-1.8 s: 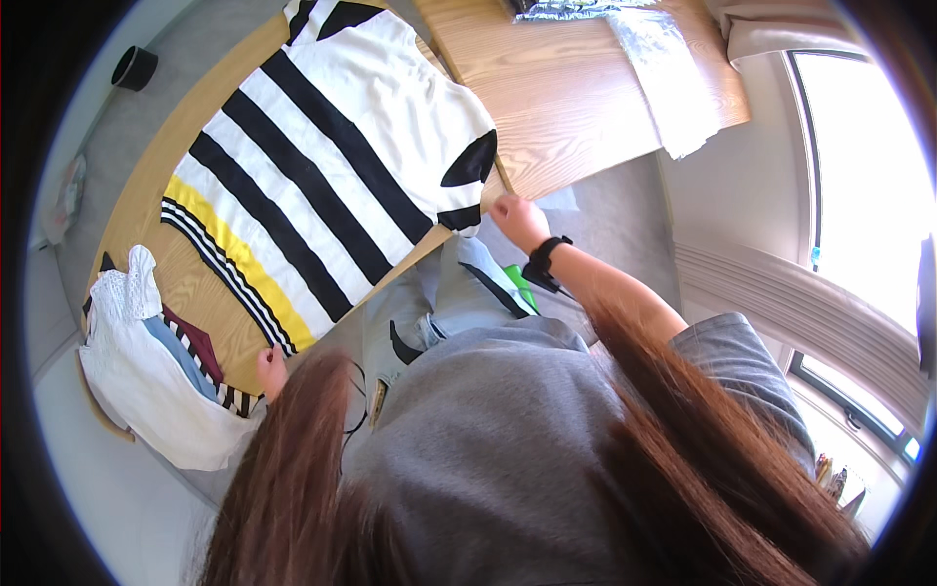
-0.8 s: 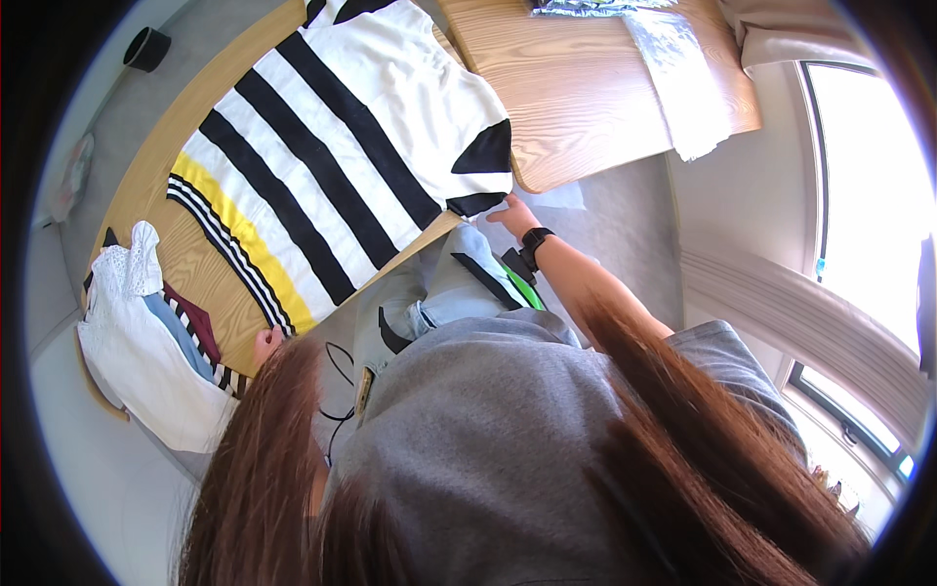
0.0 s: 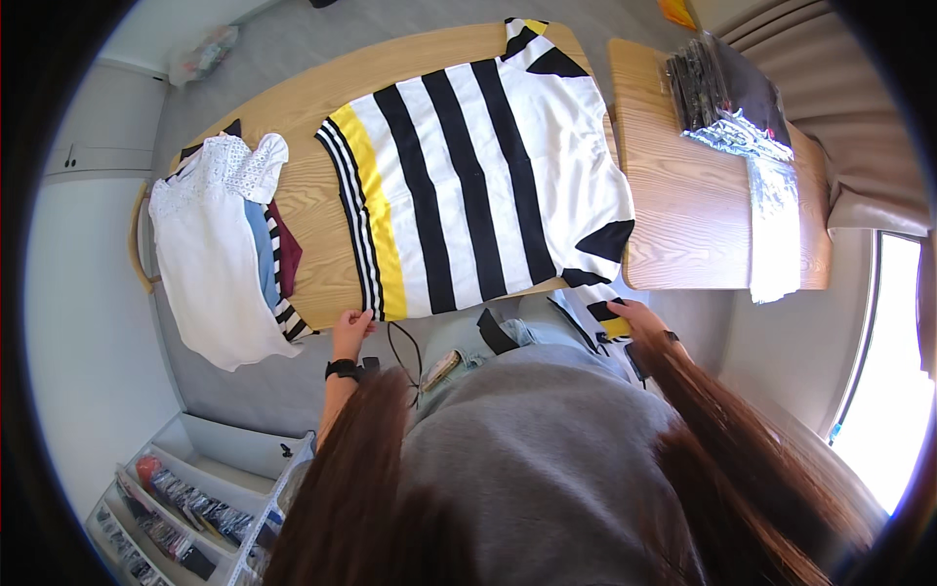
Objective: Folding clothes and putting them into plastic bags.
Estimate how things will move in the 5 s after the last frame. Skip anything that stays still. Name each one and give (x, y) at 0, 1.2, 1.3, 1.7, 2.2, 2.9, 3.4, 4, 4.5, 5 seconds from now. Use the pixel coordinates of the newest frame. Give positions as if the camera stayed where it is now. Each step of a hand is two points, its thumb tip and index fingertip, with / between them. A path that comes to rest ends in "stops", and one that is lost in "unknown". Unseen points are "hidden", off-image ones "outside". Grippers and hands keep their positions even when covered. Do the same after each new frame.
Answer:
black, white and yellow striped sweater: (471, 188) (472, 169) (468, 168) (447, 186) (454, 169) (469, 170) (464, 173) (467, 170) (468, 168) (462, 173)
left hand: (365, 313)/(363, 321) (356, 268)/(347, 238) (370, 283)/(374, 243) (339, 303)/(337, 269) (512, 221)/(523, 199) (442, 110)/(444, 106) (442, 103)/(436, 98) (464, 118)/(478, 103) (456, 87)/(447, 87) (441, 112)/(440, 104)
right hand: (610, 301)/(607, 305) (617, 194)/(622, 186) (616, 213)/(621, 203) (597, 229)/(600, 234) (593, 244)/(590, 251) (588, 245)/(587, 257) (591, 245)/(594, 255) (586, 251)/(591, 252) (589, 245)/(595, 254) (590, 245)/(594, 250)

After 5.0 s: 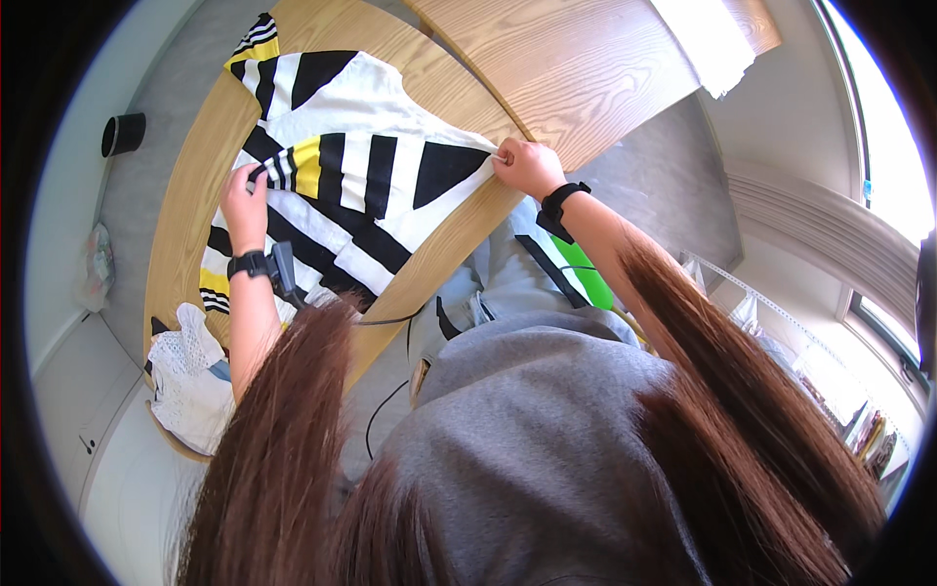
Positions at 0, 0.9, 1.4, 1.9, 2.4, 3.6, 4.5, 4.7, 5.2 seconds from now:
black, white and yellow striped sweater: (329, 190) (332, 220) (338, 218) (328, 214) (329, 208) (345, 235) (352, 222) (355, 223) (342, 212)
left hand: (261, 175)/(254, 169) (326, 330)/(325, 326) (320, 305)/(313, 306) (285, 331)/(275, 328) (212, 304)/(201, 294) (278, 345)/(275, 338) (261, 321)/(253, 301) (275, 242)/(252, 215) (367, 262)/(366, 240)
right hand: (494, 160)/(504, 159) (503, 155)/(513, 149) (510, 148)/(519, 146) (513, 149)/(524, 139) (295, 56)/(301, 42) (402, 66)/(407, 67) (344, 52)/(358, 43) (326, 91)/(329, 81) (404, 76)/(388, 61)

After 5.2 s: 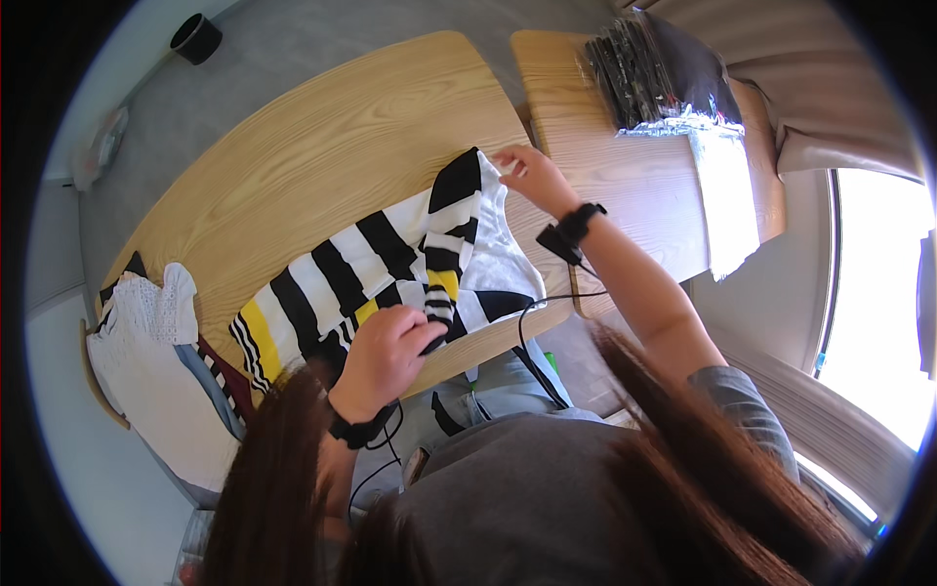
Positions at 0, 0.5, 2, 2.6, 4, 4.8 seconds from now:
black, white and yellow striped sweater: (392, 278) (392, 286) (388, 291) (390, 286) (376, 297) (373, 302)
left hand: (425, 346)/(440, 329) (468, 410)/(487, 385) (401, 378)/(398, 371) (342, 385)/(338, 379) (278, 326)/(240, 327) (266, 358)/(237, 365)
right hand: (499, 183)/(492, 161) (492, 168)/(480, 154) (507, 166)/(494, 164) (512, 165)/(500, 165) (497, 170)/(509, 163) (457, 211)/(460, 186)

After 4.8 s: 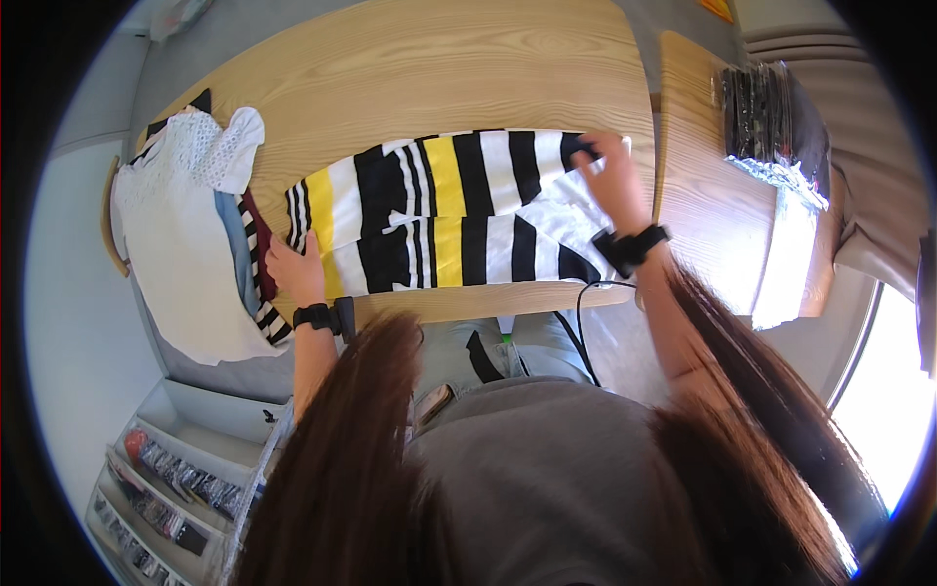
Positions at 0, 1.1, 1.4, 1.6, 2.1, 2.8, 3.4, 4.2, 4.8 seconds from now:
black, white and yellow striped sweater: (454, 212) (470, 210) (464, 211) (468, 212) (470, 213) (475, 213) (533, 200) stops
left hand: (309, 234)/(275, 232) (318, 208)/(312, 211) (305, 216)/(300, 220) (320, 231)/(305, 241) (349, 241)/(347, 243) (360, 243)/(358, 220) (440, 251)/(437, 223) (421, 150)/(414, 147) (399, 159)/(391, 177)
right hand: (570, 160)/(581, 138) (522, 121)/(526, 109) (520, 123)/(526, 110) (499, 150)/(507, 124) (438, 236)/(435, 198) (463, 221)/(458, 190) (517, 175)/(527, 183) (514, 138)/(520, 124) (547, 233)/(559, 236)

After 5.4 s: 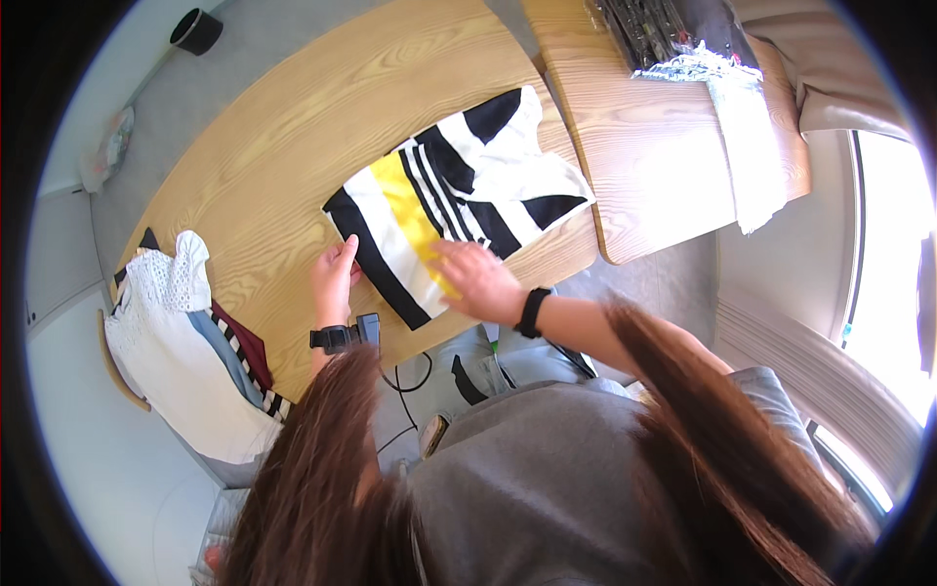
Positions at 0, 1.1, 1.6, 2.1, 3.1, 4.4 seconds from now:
black, white and yellow striped sweater: (451, 198) (458, 196) (450, 224) (442, 240) (416, 189) (406, 172)
left hand: (350, 236)/(351, 249) (386, 313)/(382, 297) (399, 350)/(404, 332) (410, 368)/(436, 327) (349, 204)/(354, 205) (333, 181)/(329, 174)
right hand: (446, 299)/(432, 261) (538, 298)/(519, 271) (554, 299)/(534, 285) (548, 297)/(519, 290) (482, 145)/(482, 158) (470, 134)/(466, 130)

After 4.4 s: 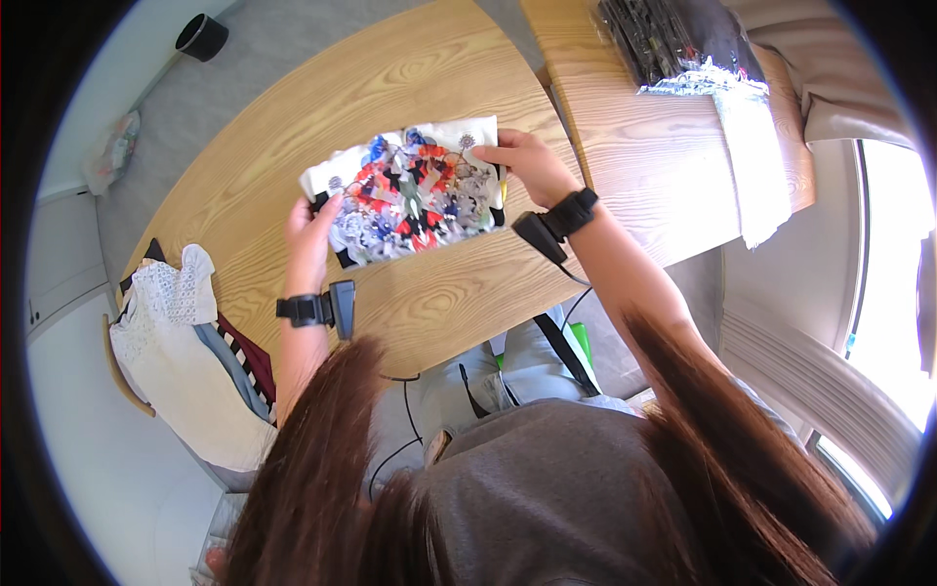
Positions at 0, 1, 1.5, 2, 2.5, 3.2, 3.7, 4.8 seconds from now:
black, white and yellow striped sweater: (410, 190) (435, 218) (429, 225) (434, 221) (433, 219) (439, 218) (431, 216) (432, 224)
left hand: (337, 198)/(333, 190) (425, 262)/(418, 242) (480, 219)/(471, 211) (481, 219)/(485, 192) (508, 227)/(507, 207) (464, 224)/(460, 179) (409, 240)/(393, 197) (453, 254)/(434, 216)
right hand: (475, 153)/(470, 148) (502, 195)/(509, 187) (501, 206)/(498, 197) (493, 205)/(496, 205) (502, 205)/(503, 210) (511, 226)/(510, 209) (494, 238)/(490, 200) (733, 193)/(729, 197)

